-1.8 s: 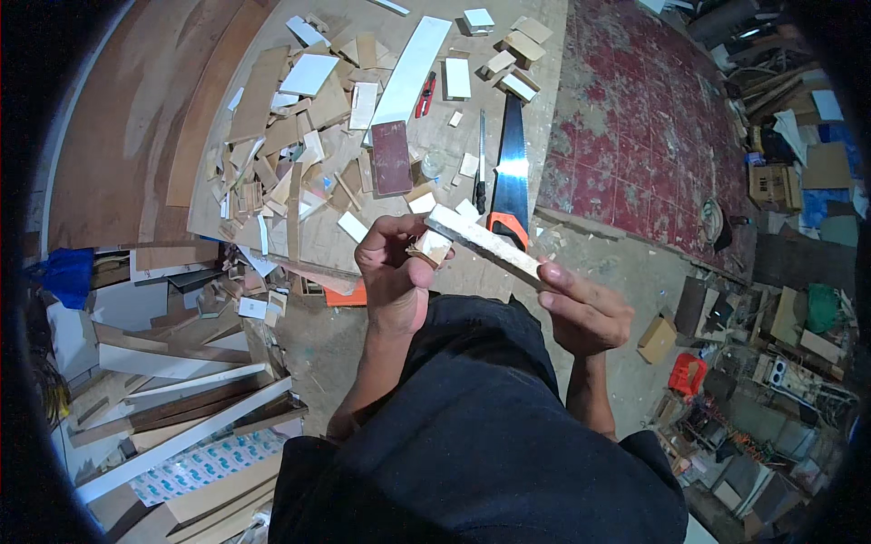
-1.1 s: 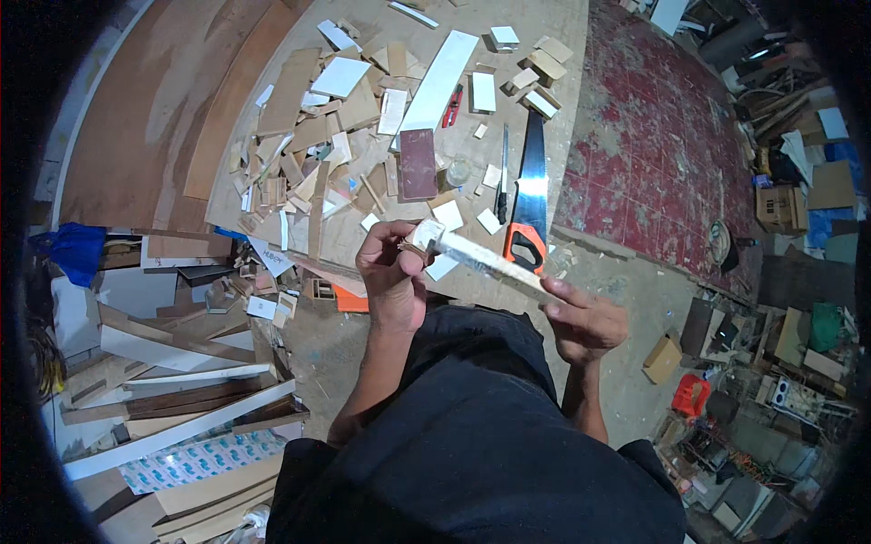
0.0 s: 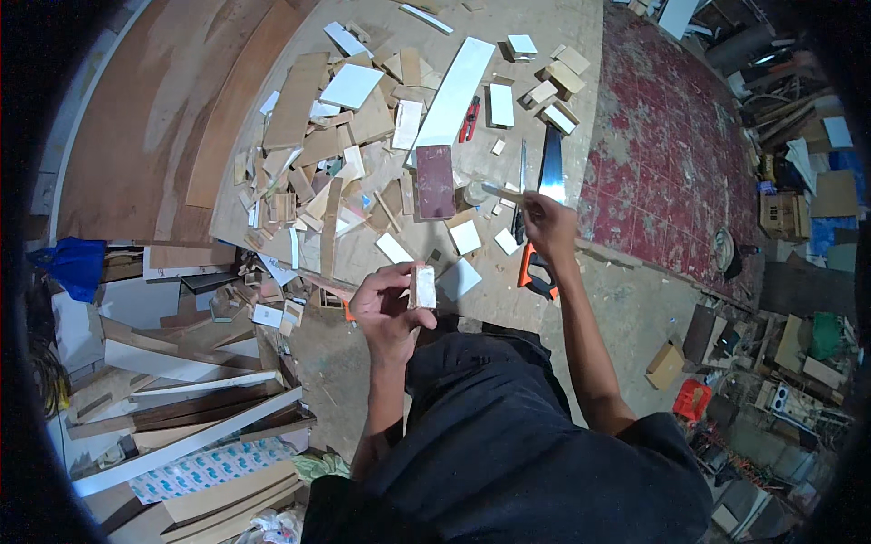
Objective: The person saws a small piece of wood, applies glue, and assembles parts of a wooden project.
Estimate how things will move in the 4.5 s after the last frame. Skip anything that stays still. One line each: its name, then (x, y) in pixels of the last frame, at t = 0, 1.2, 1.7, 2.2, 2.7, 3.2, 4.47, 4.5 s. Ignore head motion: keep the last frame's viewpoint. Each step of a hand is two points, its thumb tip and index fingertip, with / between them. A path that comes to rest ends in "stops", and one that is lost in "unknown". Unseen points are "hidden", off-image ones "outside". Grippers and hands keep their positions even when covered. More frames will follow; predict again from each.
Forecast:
small wooden block: (423, 286) (422, 287) (414, 291) (489, 284) (517, 295) (551, 318) (521, 317) (517, 317)
flat wooden glue stick: (506, 194) (484, 193) (503, 191) (579, 278) (578, 317) (595, 320) (576, 351) (575, 352)
left hand: (430, 324)/(403, 277) (431, 310)/(404, 278) (421, 312)/(400, 281) (499, 314)/(473, 254) (530, 342)/(498, 262) (557, 360)/(542, 287) (520, 370)/(512, 290) (514, 363)/(506, 286)
right hand: (525, 207)/(528, 194) (484, 191)/(485, 185) (533, 190)/(530, 186) (615, 312)/(621, 305) (628, 355)/(628, 362) (651, 333)/(647, 317) (628, 393)/(626, 400) (626, 395)/(623, 401)

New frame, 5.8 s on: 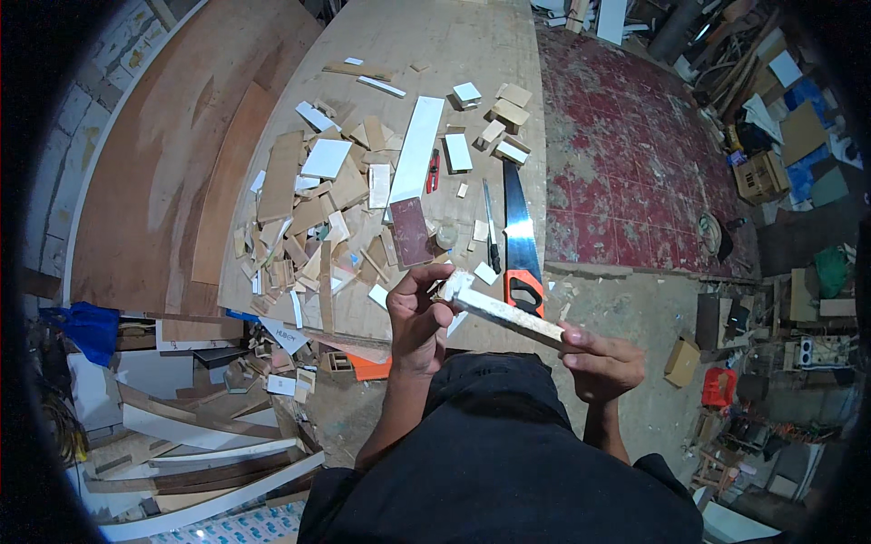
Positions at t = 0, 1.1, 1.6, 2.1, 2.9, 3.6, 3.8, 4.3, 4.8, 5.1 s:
small wooden block: (453, 287) (462, 276) (469, 286) (473, 293) (465, 304) (466, 340) (471, 344) (449, 335) (424, 320) (427, 312)
flat wooden glue stick: (512, 317) (513, 308) (530, 296) (532, 299) (530, 301) (572, 308) (540, 325) (506, 324) (491, 310) (486, 302)
left hand: (442, 316)/(445, 266) (451, 306)/(451, 256) (465, 315)/(453, 264) (466, 321)/(459, 279) (453, 331)/(453, 289) (454, 380)/(452, 316) (467, 392)/(458, 322) (451, 373)/(441, 323) (428, 353)/(414, 310) (428, 345)/(415, 298)
right hand: (561, 351)/(566, 357) (567, 343)/(572, 346) (576, 335)/(577, 338) (578, 344)/(575, 352) (577, 347)/(573, 351) (606, 333)/(603, 312) (591, 336)/(582, 314) (552, 327)/(544, 315) (532, 310)/(523, 303) (531, 304)/(524, 295)

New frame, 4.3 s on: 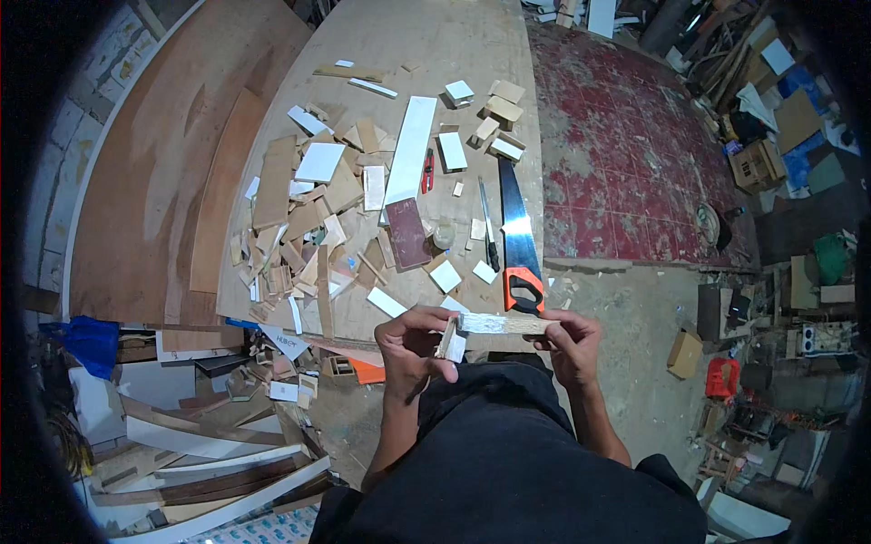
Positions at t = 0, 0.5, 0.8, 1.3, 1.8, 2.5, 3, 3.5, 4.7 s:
small wooden block: (449, 337) (423, 322) (426, 314) (428, 299) (422, 300) (428, 300) (384, 315) (363, 330) (371, 311)
flat wooden glue stick: (506, 324) (491, 310) (485, 302) (488, 303) (472, 313) (492, 300) (489, 254) (448, 234) (463, 231)
left hand: (452, 376)/(440, 325) (428, 357)/(412, 313) (428, 348)/(413, 300) (427, 332)/(417, 287) (416, 336)/(412, 288) (425, 335)/(416, 288) (379, 333)/(371, 307) (360, 341)/(351, 323) (373, 323)/(359, 302)
right hand: (553, 324)/(545, 313) (532, 308)/(523, 301) (532, 302)/(524, 293) (534, 301)/(526, 293) (523, 305)/(512, 299) (538, 301)/(528, 292) (508, 259)/(506, 257) (452, 241)/(454, 240) (492, 230)/(489, 234)

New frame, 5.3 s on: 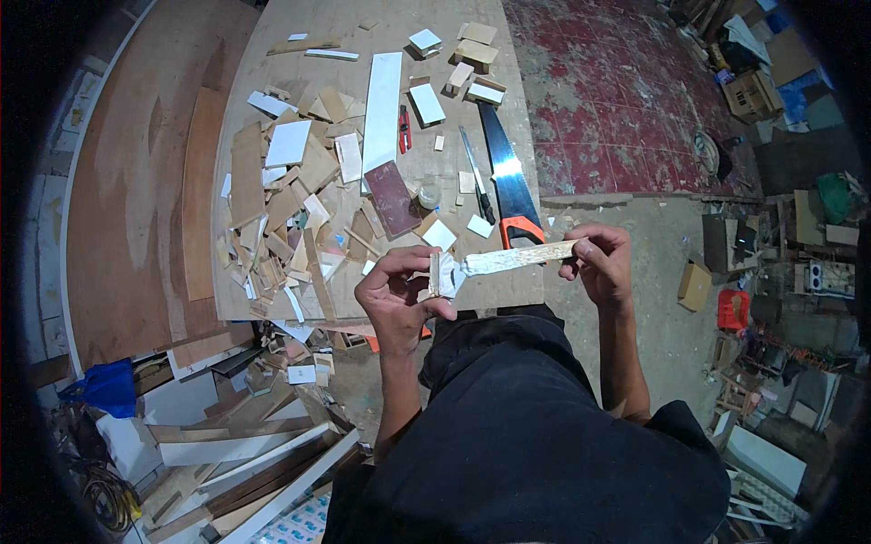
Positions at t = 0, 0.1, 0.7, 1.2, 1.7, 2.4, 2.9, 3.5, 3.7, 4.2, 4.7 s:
small wooden block: (442, 275) (446, 278) (462, 290) (470, 280) (483, 292) (473, 305) (471, 300) (454, 294) (454, 298) (446, 296) (442, 293)
flat wooden glue stick: (521, 256) (527, 260) (537, 266) (530, 262) (534, 263) (546, 285) (527, 287) (514, 303) (503, 280) (495, 284) (496, 301)
left hand: (456, 309)/(422, 259) (462, 314)/(427, 262) (480, 327)/(444, 274) (483, 324)/(443, 266) (497, 336)/(455, 276) (488, 349)/(448, 289) (483, 346)/(447, 283) (467, 344)/(434, 278) (464, 345)/(431, 280) (454, 345)/(423, 279) (459, 336)/(423, 279)
right hand: (580, 243)/(568, 236) (586, 246)/(573, 240) (592, 248)/(580, 242) (584, 257)/(573, 243) (585, 260)/(578, 246) (592, 275)/(583, 260) (585, 277)/(576, 263) (574, 282)/(564, 271) (565, 272)/(555, 260) (556, 273)/(545, 262) (553, 278)/(541, 266)

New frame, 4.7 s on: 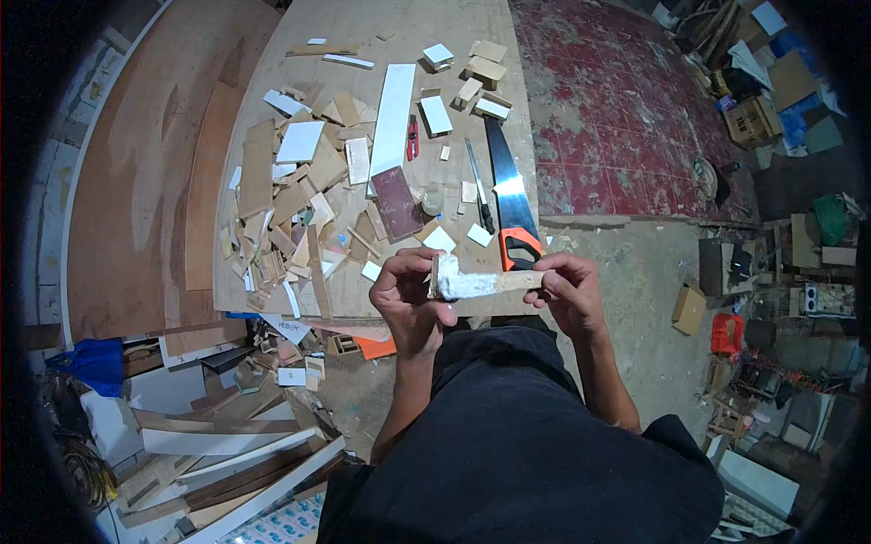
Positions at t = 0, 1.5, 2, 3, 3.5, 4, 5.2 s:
small wooden block: (444, 276) (438, 266) (379, 310) (368, 346) (389, 313) (496, 296) (537, 280)
flat wooden glue stick: (495, 283) (491, 253) (467, 203) (433, 202) stops
square white-faced wooden panel: hidden (448, 279) (448, 279) (443, 286) (463, 292) (517, 282) (530, 289)
left hand: (457, 316)/(425, 264) (445, 301)/(416, 255) (385, 326)/(364, 306) (376, 355)/(356, 342) (401, 334)/(374, 303) (504, 332)/(486, 282) (535, 326)/(527, 263)
right hand: (549, 274)/(538, 263) (540, 256)/(529, 248) (494, 203)/(494, 203) (440, 309)/(457, 269) (464, 333)/(462, 262) (532, 308)/(494, 232) (543, 311)/(508, 244)

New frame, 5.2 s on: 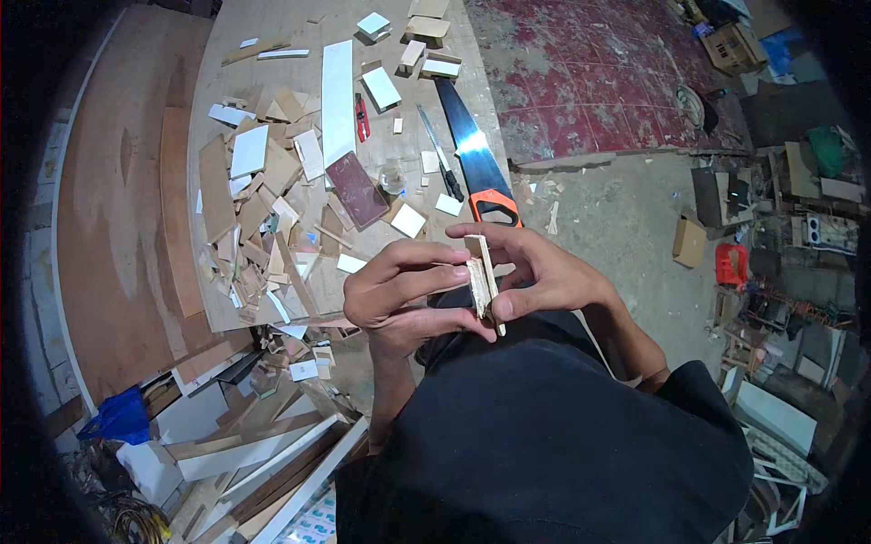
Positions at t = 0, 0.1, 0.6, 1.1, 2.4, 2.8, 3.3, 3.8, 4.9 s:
small wooden block: (479, 287) (480, 283) (482, 280) (492, 269) (506, 262) (508, 262) (483, 230) hidden (501, 263)
square white-faced wooden panel: (489, 279) (489, 276) (495, 279) (504, 280) (509, 287) (506, 288) (493, 237) (476, 226) (524, 268)
left hand: (485, 335)/(462, 273) (487, 333)/(464, 271) (490, 323)/(467, 267) (499, 312)/(476, 255) (510, 302)/(496, 256) (510, 300)/(497, 255) (503, 280)/(475, 218) (449, 245)/(436, 216) (480, 276)/(490, 247)
right hand: (493, 319)/(456, 233) (493, 313)/(456, 236) (495, 302)/(445, 254) (518, 289)/(452, 269) (540, 264)/(463, 260) (537, 256)/(466, 261) (490, 256)/(470, 201) (519, 224)/(505, 218) (550, 229)/(535, 226)

